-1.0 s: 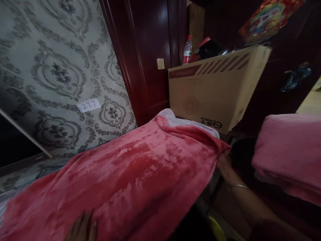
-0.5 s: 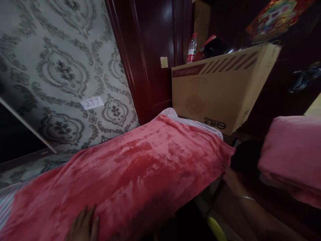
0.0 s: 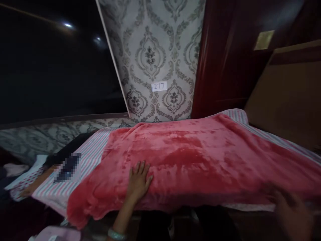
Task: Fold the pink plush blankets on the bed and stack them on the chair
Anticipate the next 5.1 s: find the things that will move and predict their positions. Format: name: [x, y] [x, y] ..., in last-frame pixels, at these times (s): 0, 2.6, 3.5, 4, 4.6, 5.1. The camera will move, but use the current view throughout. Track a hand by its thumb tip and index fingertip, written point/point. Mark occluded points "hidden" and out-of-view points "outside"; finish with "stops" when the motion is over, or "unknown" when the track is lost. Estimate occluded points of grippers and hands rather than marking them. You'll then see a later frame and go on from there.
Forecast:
pink plush blanket: [173, 161] [168, 143] [171, 149] [170, 155] stops
left hand: [150, 176]/[149, 165] [116, 127]/[114, 124] [119, 137]/[117, 135] [84, 173]/[87, 171] [91, 168]/[92, 169] [82, 167]/[81, 169]
right hand: [260, 182]/[254, 177] [161, 145]/[160, 148] stops

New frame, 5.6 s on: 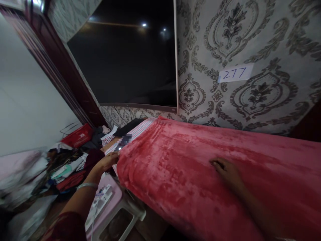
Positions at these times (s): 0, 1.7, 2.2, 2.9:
pink plush blanket: [226, 177] [229, 166] [239, 162] [247, 163]
left hand: [122, 153]/[121, 157] [199, 134]/[200, 130] [213, 143]/[215, 137] [213, 146]/[216, 137]
right hand: [214, 162]/[209, 163] [224, 149]/[218, 145] [234, 146]/[230, 142] outside

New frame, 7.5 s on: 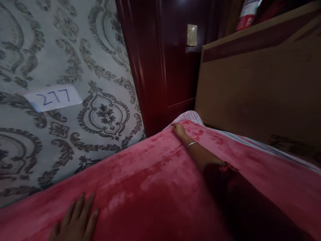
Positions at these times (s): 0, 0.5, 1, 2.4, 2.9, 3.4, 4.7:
pink plush blanket: [138, 204] [138, 206] [138, 205] [141, 207] [141, 213] [137, 225] [137, 221]
right hand: [175, 128]/[171, 125] [173, 126]/[171, 126] [173, 130]/[173, 126] [193, 133]/[192, 128] [195, 131]/[195, 128] [148, 154]/[146, 148] [203, 129]/[203, 129]

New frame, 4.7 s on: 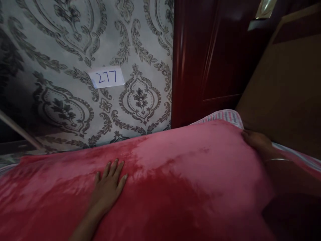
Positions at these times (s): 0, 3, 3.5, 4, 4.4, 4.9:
pink plush blanket: [153, 194] [154, 180] [150, 179] [162, 217] [163, 202] [141, 210]
right hand: [241, 131]/[240, 132] [305, 175]/[292, 161] [310, 175]/[297, 163] outside outside outside

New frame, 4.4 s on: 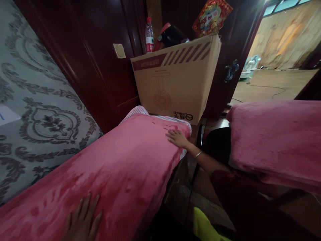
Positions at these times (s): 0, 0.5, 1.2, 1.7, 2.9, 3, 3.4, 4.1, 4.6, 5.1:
pink plush blanket: [103, 184] [89, 201] [78, 233] outside outside outside outside outside outside outside
left hand: [95, 219]/[97, 200] [99, 215]/[99, 198] [74, 228]/[74, 213] outside outside outside outside outside outside outside
right hand: [169, 140]/[166, 135] [178, 132]/[176, 128] outside/[96, 219] [140, 182]/[139, 168] [124, 202]/[123, 187] outside/[99, 234] outside/[106, 235] [141, 190]/[138, 177] [127, 194]/[126, 179] outside/[60, 224]

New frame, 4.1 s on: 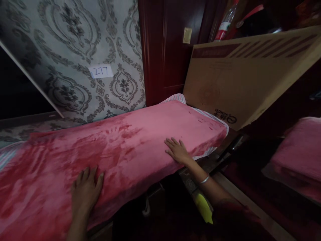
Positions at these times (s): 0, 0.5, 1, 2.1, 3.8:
pink plush blanket: [123, 151] [123, 151] [119, 156] [125, 158] [120, 154]
right hand: [167, 149]/[166, 141] [158, 146]/[158, 137] [119, 148]/[119, 140] [128, 136]/[128, 131] [128, 128]/[127, 126]

